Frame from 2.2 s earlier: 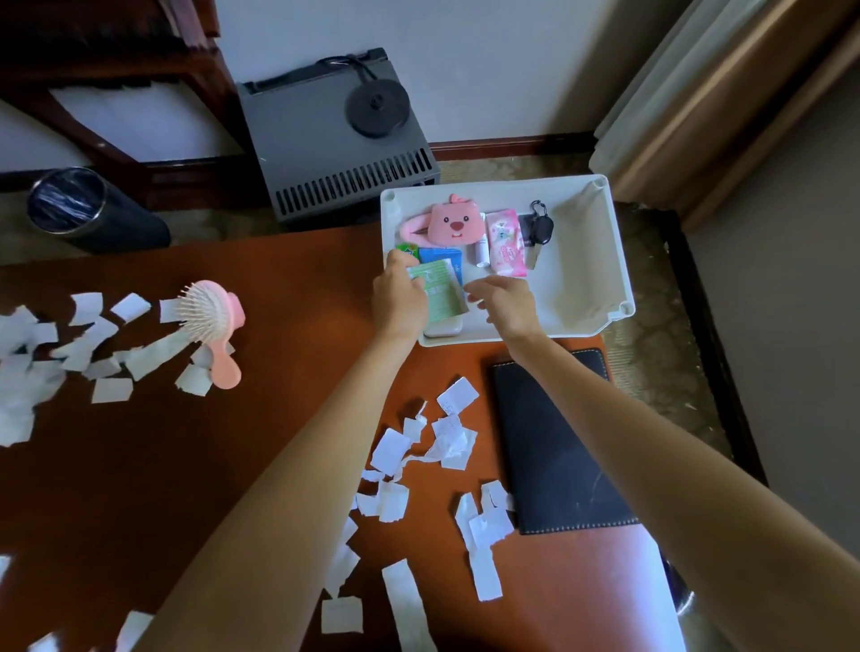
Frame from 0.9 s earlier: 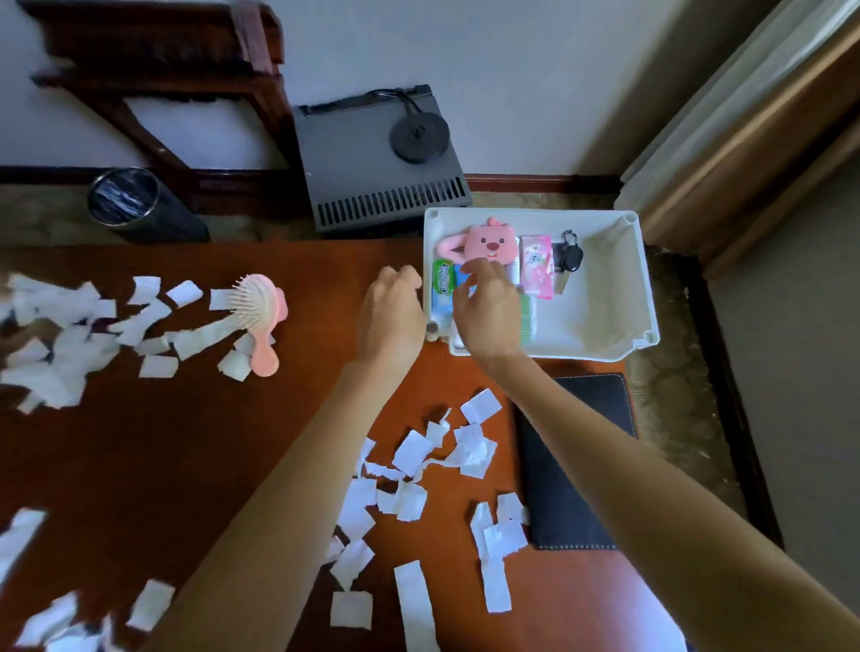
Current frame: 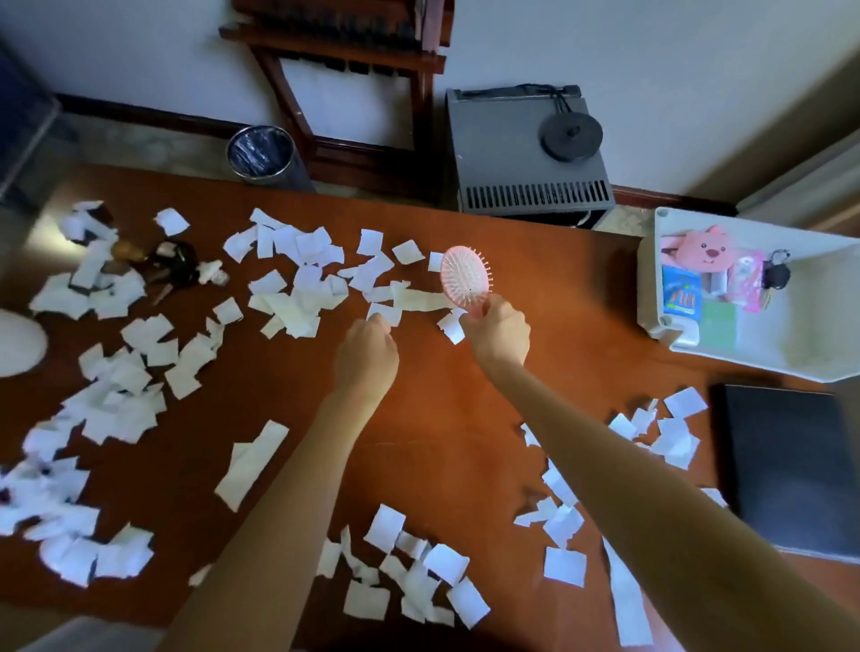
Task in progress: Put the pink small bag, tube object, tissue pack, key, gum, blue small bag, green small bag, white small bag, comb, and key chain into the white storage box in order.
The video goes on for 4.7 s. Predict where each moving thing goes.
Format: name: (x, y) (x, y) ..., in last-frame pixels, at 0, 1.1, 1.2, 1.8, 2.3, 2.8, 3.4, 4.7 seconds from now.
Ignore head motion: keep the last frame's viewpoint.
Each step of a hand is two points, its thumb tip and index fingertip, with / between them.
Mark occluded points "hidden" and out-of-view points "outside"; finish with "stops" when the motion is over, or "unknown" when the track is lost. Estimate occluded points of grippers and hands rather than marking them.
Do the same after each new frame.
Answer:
pink hairbrush: (468, 284) (206, 242) (213, 240) (271, 246) (557, 316) (751, 335) (826, 298) (815, 289)
key chain with black strap and charms: (172, 265) (146, 253) (149, 255) (172, 251) (480, 342) (729, 344) (819, 298) (825, 317)
left hand: (380, 326)/(381, 322) (182, 242)/(173, 250) (176, 244)/(173, 253) (163, 236)/(171, 232) (466, 302)/(470, 301) (720, 299)/(723, 308) (811, 265)/(823, 265) (831, 288)/(834, 284)
right hand: (478, 314)/(482, 315) (235, 267)/(223, 281) (242, 264)/(231, 278) (294, 278)/(284, 296) (558, 351)/(561, 365) (766, 378)/(760, 382) (826, 324)/(826, 330) (796, 336)/(802, 329)

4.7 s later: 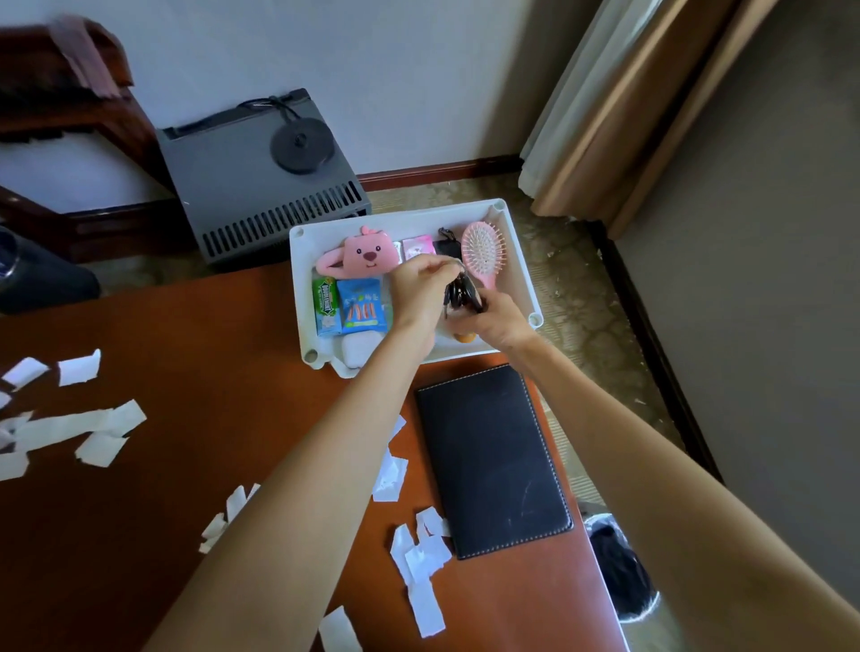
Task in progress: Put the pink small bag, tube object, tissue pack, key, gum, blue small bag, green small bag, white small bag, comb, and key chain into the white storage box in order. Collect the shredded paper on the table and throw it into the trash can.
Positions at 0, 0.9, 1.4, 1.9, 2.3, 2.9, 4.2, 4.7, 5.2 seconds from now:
bunch of paper scraps with a long strip: (311, 612) (311, 612) (311, 612) (311, 612) (296, 625) (297, 580) (324, 608) (509, 645) (666, 605)
small bunch of paper scraps: (421, 562) (421, 562) (421, 562) (421, 562) (397, 593) (351, 577) (438, 642) outside (731, 634)
left hand: (452, 270)/(458, 264) (425, 265)/(442, 253) (343, 333)/(369, 314) (263, 628)/(253, 575) outside/(285, 617) (304, 630)/(295, 583) outside/(284, 638) outside outside
right hand: (448, 325)/(454, 315) (465, 304)/(480, 304) (432, 363)/(431, 348) (358, 593)/(382, 533) (385, 631)/(386, 580) (333, 604)/(317, 554) (430, 649)/outside outside (721, 635)/outside

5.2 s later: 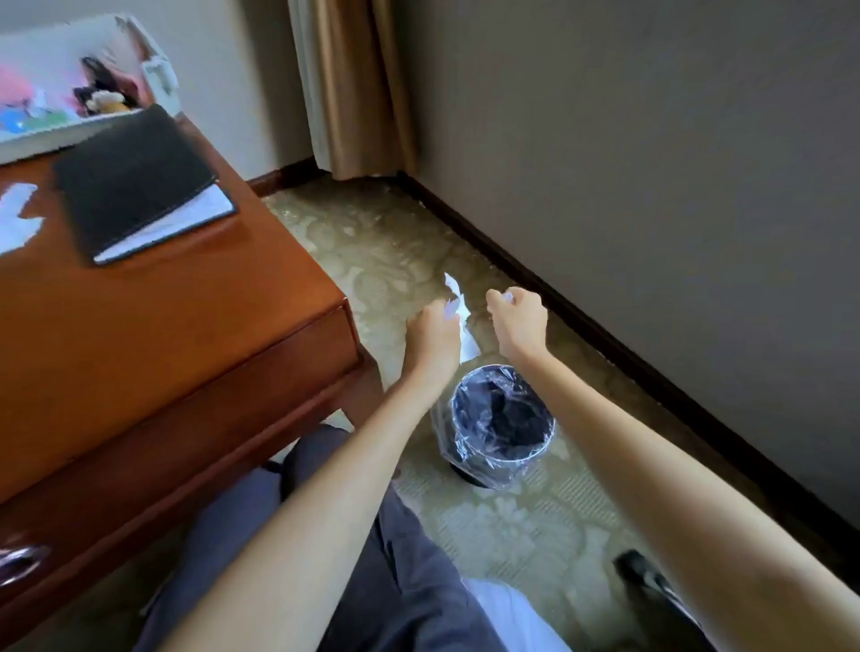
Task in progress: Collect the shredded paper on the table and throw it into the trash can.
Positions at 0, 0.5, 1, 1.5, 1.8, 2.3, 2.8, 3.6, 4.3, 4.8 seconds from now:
bunch of paper scraps with a long strip: (458, 320) (495, 376) (499, 411) (489, 434) (489, 434) hidden hidden hidden hidden hidden
small bunch of paper scraps: (508, 297) (521, 373) (516, 397) hidden hidden hidden hidden hidden hidden hidden
bunch of white paper scraps: (16, 218) (16, 218) (16, 218) (16, 218) (16, 218) (16, 218) (16, 218) (16, 218) outside outside
left hand: (444, 314)/(453, 330) (476, 369)/(477, 371) (481, 392)/(489, 383) (469, 407)/(479, 390) (471, 377)/(475, 363) (353, 245)/(358, 235) outside outside outside unknown
right hand: (497, 300)/(508, 314) (518, 369)/(517, 382) (517, 399)/(514, 394) (511, 414)/(509, 393) (516, 385)/(516, 371) (457, 252)/(450, 240) outside outside outside outside

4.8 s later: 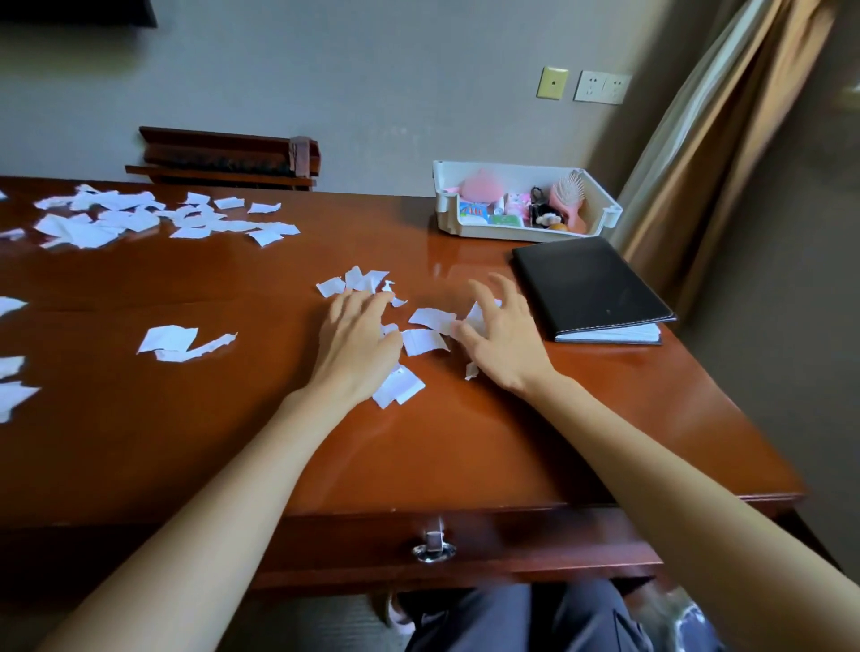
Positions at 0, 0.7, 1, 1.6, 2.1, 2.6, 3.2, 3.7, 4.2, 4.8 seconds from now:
bunch of white paper scraps: (396, 341) (410, 359) (407, 334) (480, 351) (467, 353) (490, 377) (834, 437) outside outside outside
bunch of white paper scraps: (468, 327) (457, 334) (489, 324) (536, 370) (533, 376) (542, 399) (847, 442) outside outside outside
right hand: (455, 320)/(458, 287) (460, 321)/(470, 320) (504, 295)/(510, 306) (547, 329)/(522, 312) (500, 388)/(521, 360) (555, 363)/(567, 371) outside outside outside outside

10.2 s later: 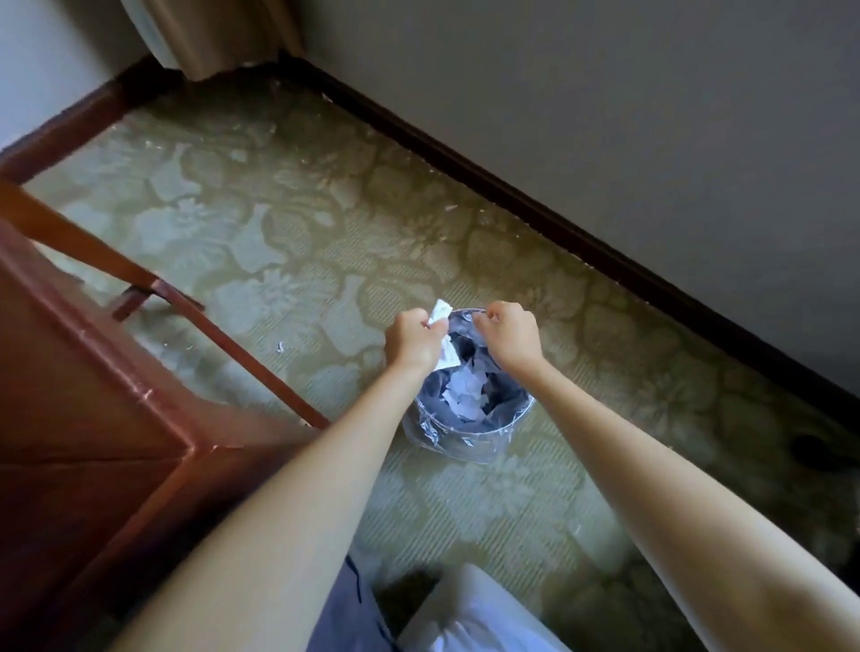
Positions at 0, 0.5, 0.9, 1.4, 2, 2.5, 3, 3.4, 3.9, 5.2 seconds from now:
bunch of torn paper pieces: (442, 336) (445, 372) (465, 389) (465, 389) hidden hidden hidden hidden hidden hidden
left hand: (437, 319)/(424, 338) (439, 365)/(442, 356) (425, 373)/(432, 351) (364, 286)/(383, 277) unknown
right hand: (483, 313)/(491, 334) (481, 351)/(477, 345) (487, 366)/(487, 350) (473, 301)/(472, 296) unknown

